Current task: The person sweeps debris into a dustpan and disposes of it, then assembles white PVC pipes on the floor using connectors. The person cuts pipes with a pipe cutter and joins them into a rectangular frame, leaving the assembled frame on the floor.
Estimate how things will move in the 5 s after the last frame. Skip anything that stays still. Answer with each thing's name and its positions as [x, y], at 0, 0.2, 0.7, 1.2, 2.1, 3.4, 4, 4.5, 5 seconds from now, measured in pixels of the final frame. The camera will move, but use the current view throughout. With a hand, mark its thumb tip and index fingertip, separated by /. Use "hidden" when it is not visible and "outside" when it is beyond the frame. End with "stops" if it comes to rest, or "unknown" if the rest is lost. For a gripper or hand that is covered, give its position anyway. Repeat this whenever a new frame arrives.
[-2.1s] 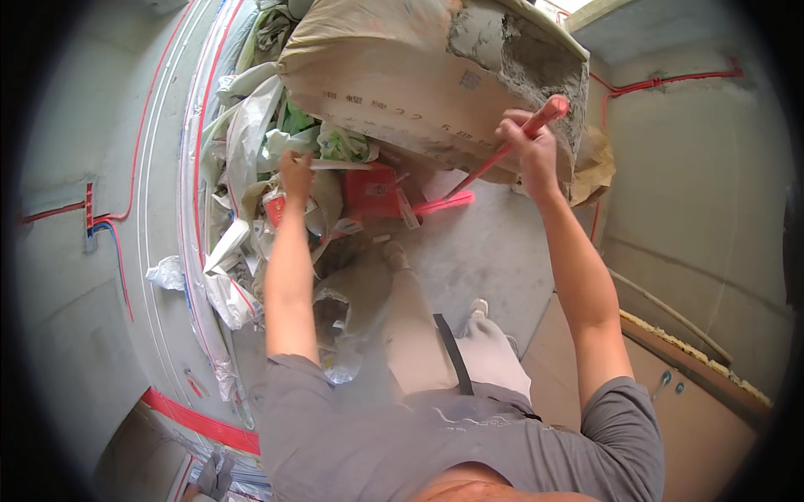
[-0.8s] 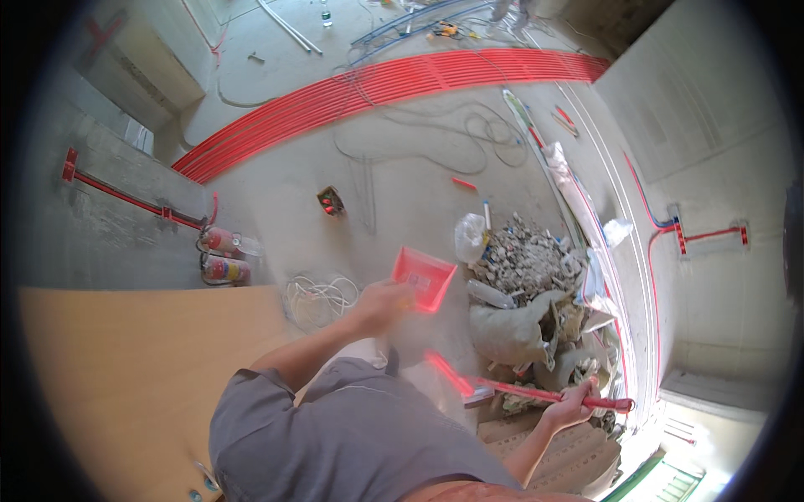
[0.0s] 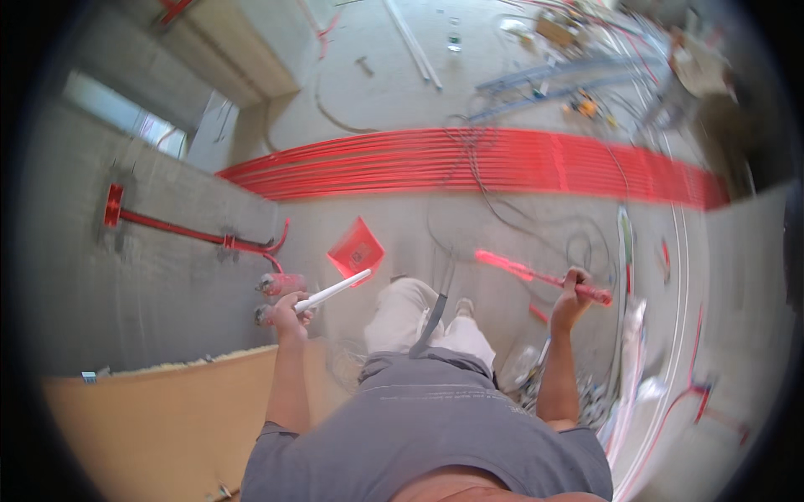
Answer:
red broom: [543, 277] [515, 225] [502, 73] outside outside outside outside outside outside
red dustpan with white handle: [356, 254] [322, 229] [315, 170] [331, 48] outside outside outside outside outside
left hand: [294, 294]/[302, 295] [302, 285]/[308, 283] [315, 191]/[316, 195] [324, 55]/[324, 58] outside outside outside outside outside
right hand: [571, 273]/[570, 274] [526, 213]/[526, 215] [504, 55]/[509, 66] outside outside outside outside outside outside

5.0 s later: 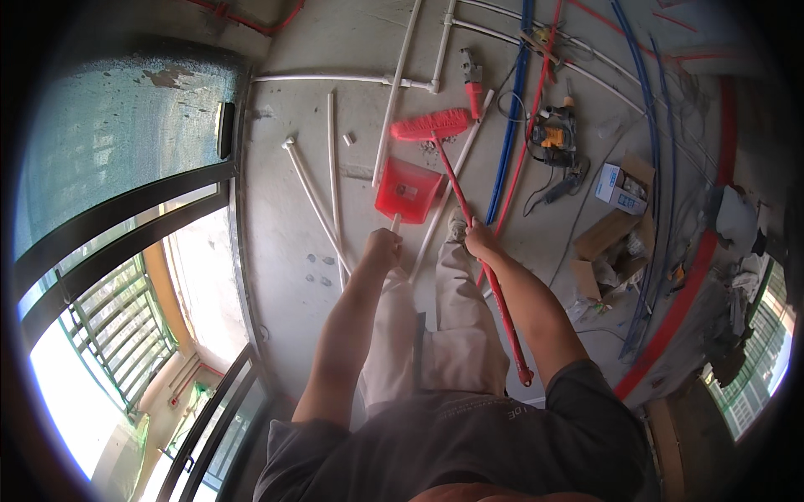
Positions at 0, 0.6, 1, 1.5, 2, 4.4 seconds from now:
red broom: [467, 216] [470, 220] [448, 251] [440, 257] [464, 223] hidden
red dustpan with white handle: [407, 193] [400, 197] [402, 201] [402, 202] [406, 195] [409, 223]
left hand: [397, 236]/[395, 236] [387, 239]/[387, 238] [388, 239]/[389, 239] [388, 237]/[388, 238] [388, 241]/[386, 241] [371, 240]/[371, 242]
right hand: [468, 225]/[471, 222] [470, 235]/[473, 226] [461, 280]/[457, 277] [448, 285]/[445, 287] [472, 248]/[476, 241] [402, 304]/[399, 308]

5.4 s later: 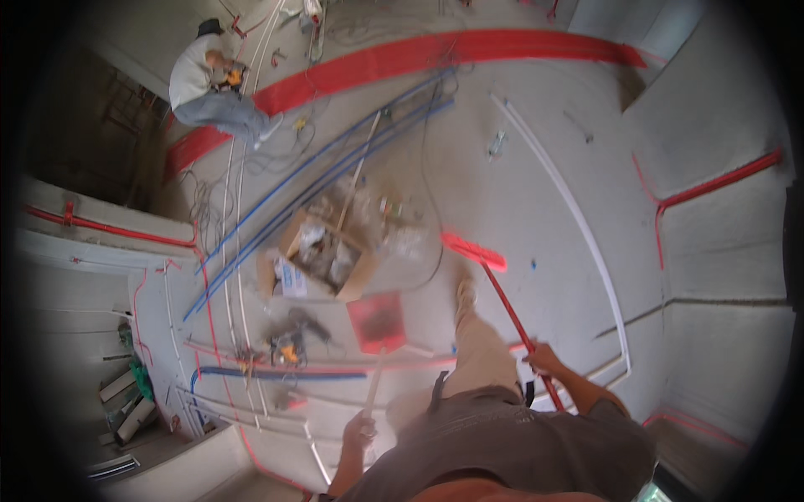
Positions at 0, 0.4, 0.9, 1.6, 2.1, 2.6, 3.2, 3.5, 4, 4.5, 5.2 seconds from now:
red broom: [515, 320] [586, 247] [611, 162] [548, 39] outside outside outside outside outside outside outside
red dustpan with white handle: [378, 324] [408, 202] [412, 104] [404, 29] [402, 5] outside outside outside outside outside outside
left hand: [369, 422]/[369, 415] [387, 266]/[387, 259] [400, 101]/[401, 102] outside outside outside outside outside outside outside outside
right hand: [523, 360]/[526, 358] [584, 269]/[588, 268] [599, 167]/[602, 165] [539, 23]/[541, 23] outside outside outside outside outside outside outside

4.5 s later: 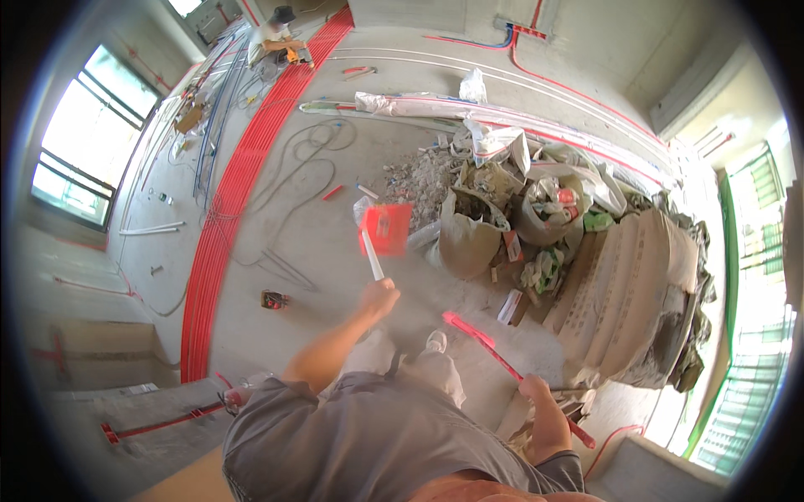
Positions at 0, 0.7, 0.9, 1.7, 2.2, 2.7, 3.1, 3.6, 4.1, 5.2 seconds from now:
red broom: [509, 366] [506, 289] [500, 284] [541, 268] [541, 268] hidden hidden hidden hidden hidden
red dustpan with white handle: [383, 231] [427, 289] [422, 287] [422, 282] [422, 282] [422, 282] hidden hidden hidden hidden
left hand: [394, 294]/[392, 294] [411, 275]/[411, 278] [411, 269]/[410, 273] [330, 386]/[329, 389] [276, 334]/[278, 342] [243, 319]/[244, 321] [223, 308]/[228, 310] [189, 295]/[192, 295] [154, 260]/[156, 259] [127, 167]/[128, 168]
right hand: [524, 386]/[524, 385] [520, 283]/[523, 285] [514, 275]/[516, 273] [572, 291]/[574, 283] [401, 305]/[403, 305] [329, 230]/[331, 233] [268, 172]/[270, 174] [220, 189]/[224, 190] [177, 182]/[180, 182] [149, 142]/[151, 149]

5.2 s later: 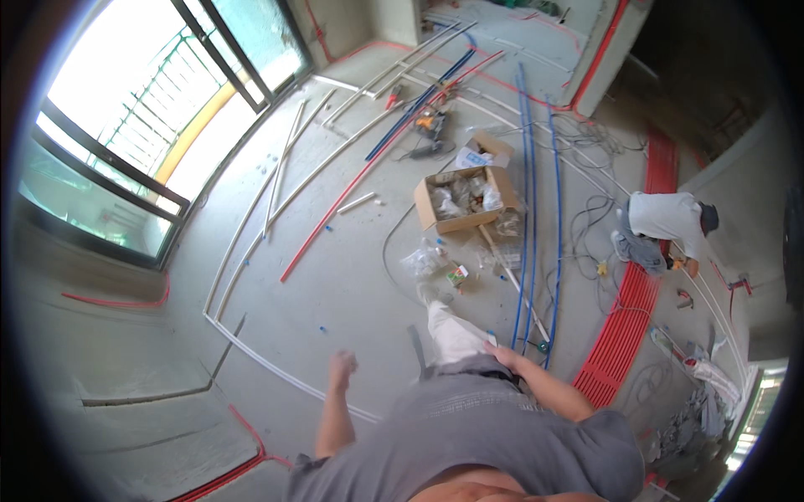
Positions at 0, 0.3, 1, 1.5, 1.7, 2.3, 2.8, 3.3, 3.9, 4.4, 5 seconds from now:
left hand: [351, 353]/[353, 353] [297, 286]/[311, 289] [242, 121]/[254, 117] [251, 157]/[251, 162] [261, 129]/[261, 134] [286, 80]/[287, 84] [288, 100]/[287, 103] [281, 61]/[274, 61] [302, 50]/[301, 50] [296, 72]/[292, 79] [301, 134]/[297, 138]
right hand: [482, 343]/[477, 356] [374, 224]/[386, 202] [262, 121]/[250, 139] [322, 75]/[322, 79] [341, 72]/[343, 76] [368, 92]/[368, 96] [396, 75]/[397, 79] [362, 62]/[363, 63] [284, 54]/[282, 57] [335, 48]/[336, 50] [354, 84]/[357, 86]

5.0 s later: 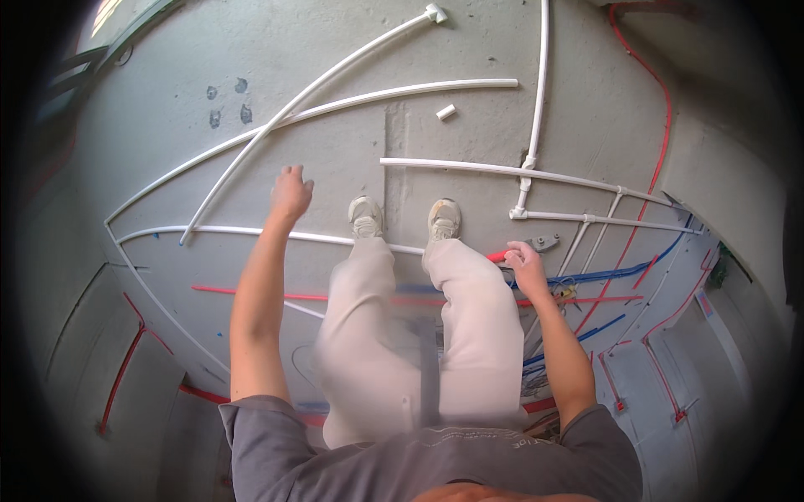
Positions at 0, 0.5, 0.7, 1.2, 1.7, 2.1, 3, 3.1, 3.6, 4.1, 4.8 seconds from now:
white PVC pipe with tee fitting: [286, 110] [308, 70] [306, 72] [371, 84] [492, 135] [501, 133] [479, 88] [481, 75] [474, 46] [475, 67] [473, 57]
long white PVC pipe with elbow: [251, 134] [251, 134] [251, 134] [251, 134] [251, 134] [251, 134] [343, 105] [323, 103] [272, 130] [283, 132] [283, 132]
left hand: [309, 185]/[299, 170] [305, 94]/[306, 86] [306, 97]/[310, 92] [426, 153]/[426, 148] [494, 211]/[500, 209] [501, 179]/[503, 176] [396, 80]/[395, 73] [373, 76]/[371, 72] [322, 92]/[320, 88] [438, 170]/[430, 158] [459, 151]/[446, 149]
right hand: [508, 253]/[508, 246] [463, 176]/[464, 168] [458, 159]/[463, 144] [521, 226]/[533, 220] [507, 332]/[511, 334] [480, 329]/[486, 333] [477, 205]/[481, 211] [478, 187]/[483, 194] [468, 122]/[479, 124] [469, 133]/[479, 134] [472, 136]/[481, 141]

